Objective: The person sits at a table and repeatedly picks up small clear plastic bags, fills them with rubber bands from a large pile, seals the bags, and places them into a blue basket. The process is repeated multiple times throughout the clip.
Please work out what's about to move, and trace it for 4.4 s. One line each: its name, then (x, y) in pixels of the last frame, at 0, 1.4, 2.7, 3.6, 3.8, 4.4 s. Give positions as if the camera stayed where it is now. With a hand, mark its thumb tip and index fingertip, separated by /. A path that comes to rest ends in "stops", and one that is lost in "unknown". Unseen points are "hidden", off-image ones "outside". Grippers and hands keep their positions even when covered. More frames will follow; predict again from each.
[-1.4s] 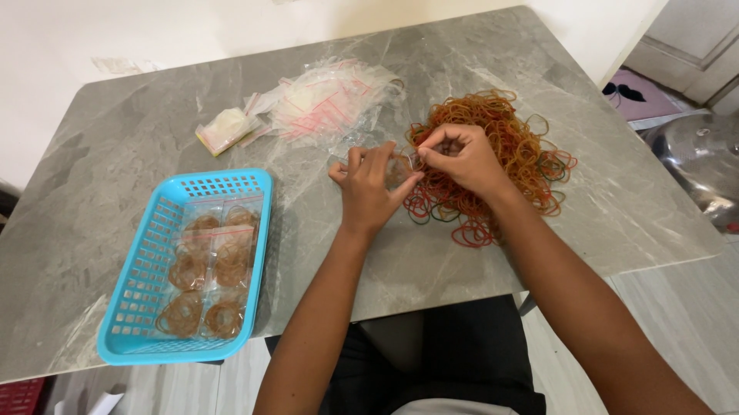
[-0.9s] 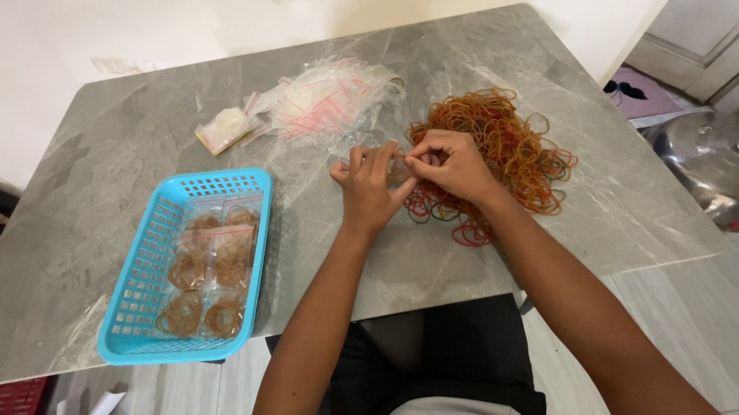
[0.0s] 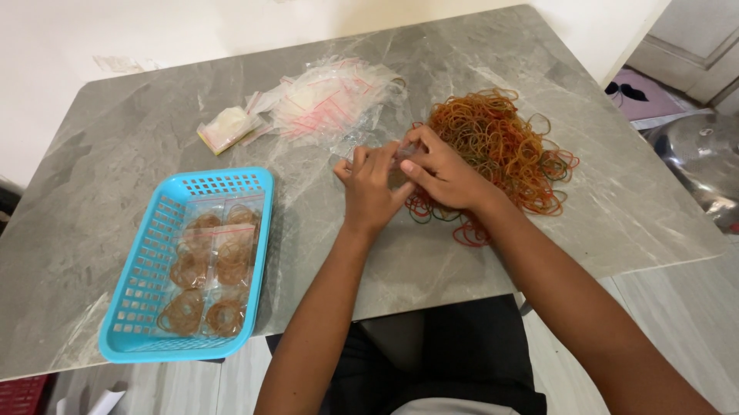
small clear zip bag of rubber bands: (400, 168) (402, 153) (401, 170) (404, 174) stops
tan rubber band: hidden hidden hidden (472, 151) (454, 143) (433, 154)
left hand: (413, 178)/(399, 146) (414, 181)/(380, 133) (422, 181)/(398, 141) (426, 184)/(403, 146) (423, 185)/(404, 146) (427, 185)/(409, 148)
right hand: (403, 164)/(404, 177) (420, 134)/(411, 150) (472, 120)/(465, 127) (482, 150)/(483, 149) (465, 140)/(471, 140) (438, 146)/(443, 151)

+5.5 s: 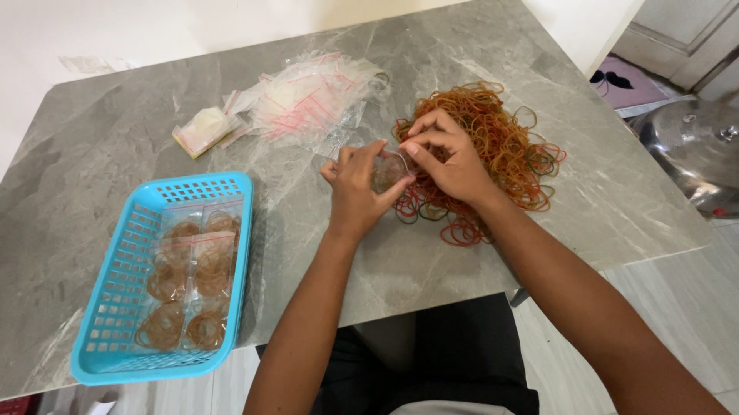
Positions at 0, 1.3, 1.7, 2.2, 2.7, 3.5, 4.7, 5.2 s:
small clear zip bag of rubber bands: (390, 172) (372, 167) (372, 168) (383, 169) (394, 170) (397, 171) (395, 174) (386, 169)
tan rubber band: hidden hidden hidden (435, 142) (419, 154) (405, 164) hidden hidden
left hand: (409, 184)/(387, 144) (397, 171)/(365, 136) (396, 172)/(363, 137) (405, 179)/(381, 143) (410, 185)/(393, 148) (411, 184)/(395, 147) (409, 183)/(394, 145) (404, 179)/(381, 140)
right hand: (408, 144)/(402, 147) (439, 153)/(441, 153) (447, 136)/(453, 142) (440, 128)/(441, 128) (431, 142)/(429, 144) (418, 154)/(417, 156) (404, 160)/(406, 162) (410, 142)/(396, 154)

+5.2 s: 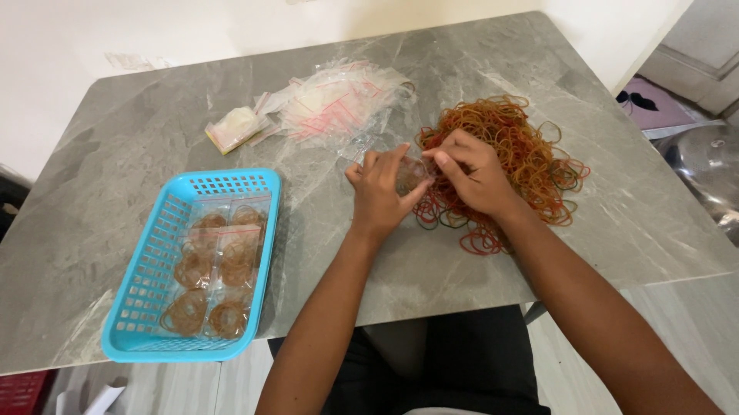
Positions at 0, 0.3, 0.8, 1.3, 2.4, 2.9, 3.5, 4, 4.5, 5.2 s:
small clear zip bag of rubber bands: (411, 174) (409, 176) (410, 178) (413, 188) (417, 188) (420, 192) (414, 185) (408, 181) (398, 177) (406, 163)
left hand: (428, 185)/(408, 146) (426, 183)/(407, 147) (429, 183)/(404, 140) (414, 164)/(414, 161) (412, 166)/(413, 164) (423, 174)/(424, 172) (405, 164)/(407, 168) (395, 159)/(398, 164) (380, 151)/(386, 153) (398, 165)/(398, 155)
right hand: (438, 149)/(423, 160) (429, 163)/(420, 177) (428, 165)/(418, 168) (429, 170)/(417, 170) (429, 170)/(423, 162) (422, 173)/(421, 178) (428, 167)/(425, 172) (431, 164)/(428, 166) (428, 169)/(422, 159) (422, 169)/(419, 164)

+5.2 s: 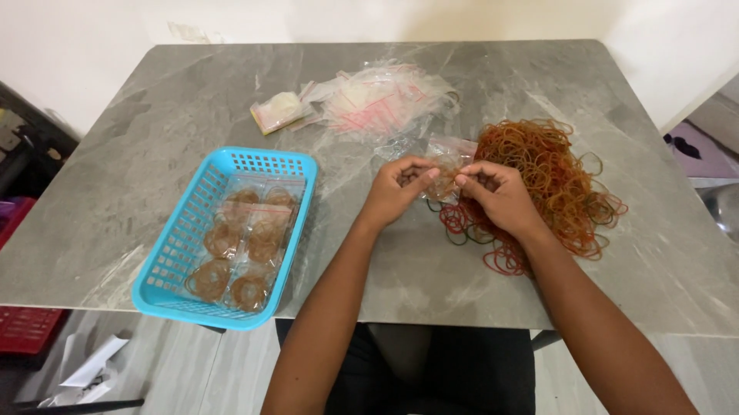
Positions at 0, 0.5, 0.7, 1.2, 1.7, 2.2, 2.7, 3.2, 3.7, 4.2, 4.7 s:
small clear zip bag of rubber bands: (445, 171) (442, 167) (443, 160) (429, 157) (293, 196) (221, 261) (220, 260) (213, 263) (209, 269) (235, 265) (262, 262)
left hand: (437, 171)/(438, 162) (434, 170)/(432, 156) (427, 162)/(428, 148) (434, 184)/(425, 149) (274, 208)/(281, 194) (187, 262)/(197, 260) (209, 270)/(210, 264) (205, 273)/(204, 266) (208, 277)/(197, 254) (328, 166)/(314, 160) (368, 147)/(350, 137)
right hand: (459, 180)/(457, 174) (460, 177)/(456, 157) (463, 176)/(455, 160) (451, 174)/(453, 151) (321, 221)/(319, 180) (223, 282)/(223, 261) (214, 288)/(214, 275) (208, 286)/(211, 283) (228, 274)/(239, 274) (381, 178)/(375, 171) (410, 173)/(393, 162)

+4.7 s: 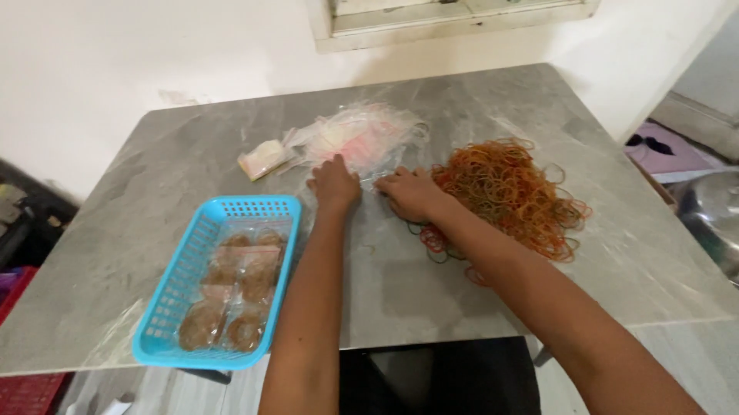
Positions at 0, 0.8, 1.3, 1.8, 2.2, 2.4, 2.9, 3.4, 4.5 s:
small clear zip bag: (369, 181) (402, 183) (435, 181) (442, 177) stops
left hand: (355, 173)/(339, 162) (386, 177)/(390, 172) (444, 191)/(425, 189) (448, 186)/(446, 184) (447, 185)/(447, 182) (447, 187)/(445, 180) (445, 187)/(445, 181) (447, 186)/(445, 181) (444, 181)/(442, 179)
right hand: (391, 200)/(377, 188) (417, 201)/(422, 203) (454, 176)/(450, 173) (455, 174)/(454, 172) (453, 175)/(451, 172) (448, 176)/(447, 173) (446, 180)/(445, 176) stops

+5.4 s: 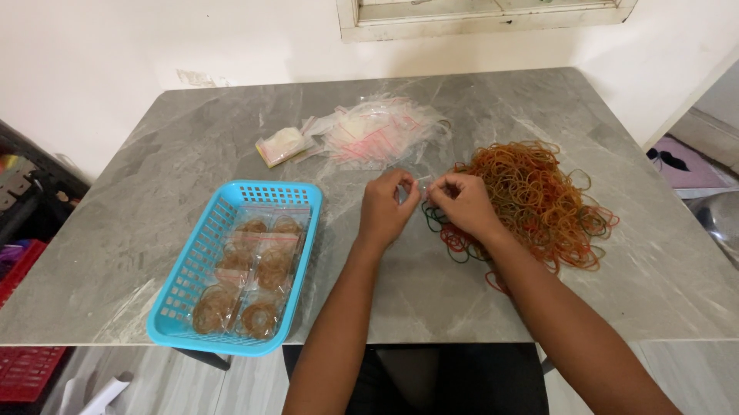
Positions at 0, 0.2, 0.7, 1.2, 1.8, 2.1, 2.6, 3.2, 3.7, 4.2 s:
small clear zip bag: (423, 186) (424, 184) (423, 174) (428, 167) (433, 197) (427, 197) (421, 190) stops
left hand: (417, 184)/(416, 186) (414, 183)/(416, 186) (426, 192)/(431, 193) (428, 191)/(428, 191) (431, 220)/(442, 176) (436, 221)/(437, 179) (430, 210)/(423, 168) (431, 206)/(428, 171) (428, 209)/(424, 176) (430, 207)/(424, 180)
right hand: (433, 189)/(426, 193) (437, 187)/(436, 193) (442, 183)/(440, 190) (446, 179)/(444, 179) (430, 187)/(433, 199) (431, 196)/(432, 206) (445, 170)/(439, 180) (434, 182)/(416, 183) (431, 187)/(410, 188) (425, 194)/(406, 196)

